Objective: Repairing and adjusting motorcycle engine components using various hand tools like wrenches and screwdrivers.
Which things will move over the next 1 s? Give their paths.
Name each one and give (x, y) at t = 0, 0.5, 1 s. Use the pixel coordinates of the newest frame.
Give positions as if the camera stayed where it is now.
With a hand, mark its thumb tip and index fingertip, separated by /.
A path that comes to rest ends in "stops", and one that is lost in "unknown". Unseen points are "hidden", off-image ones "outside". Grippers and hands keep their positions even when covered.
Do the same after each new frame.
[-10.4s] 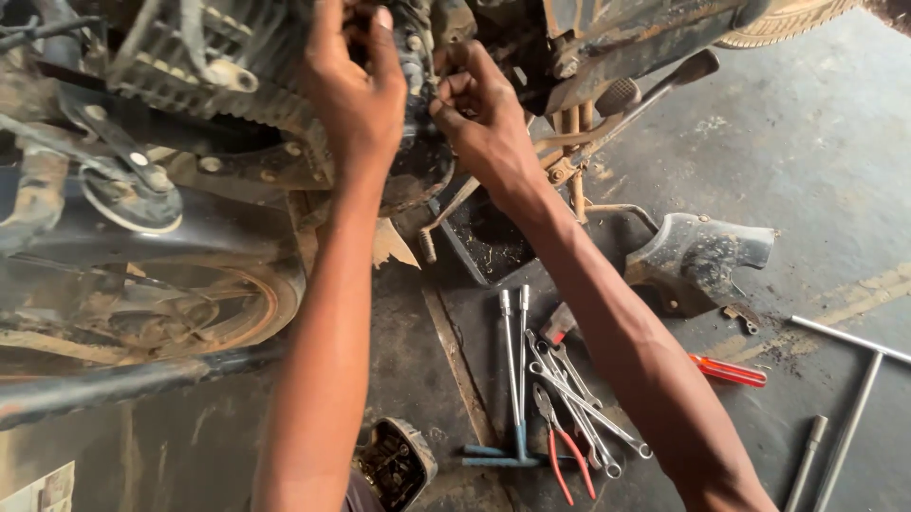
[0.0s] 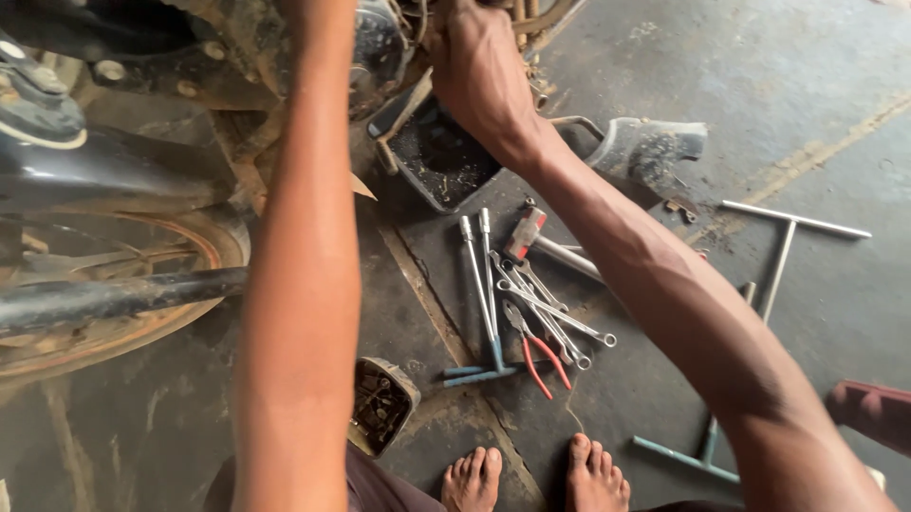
right hand: (436, 26)/(439, 23) (571, 270)/(573, 234) (750, 414)/(782, 401)

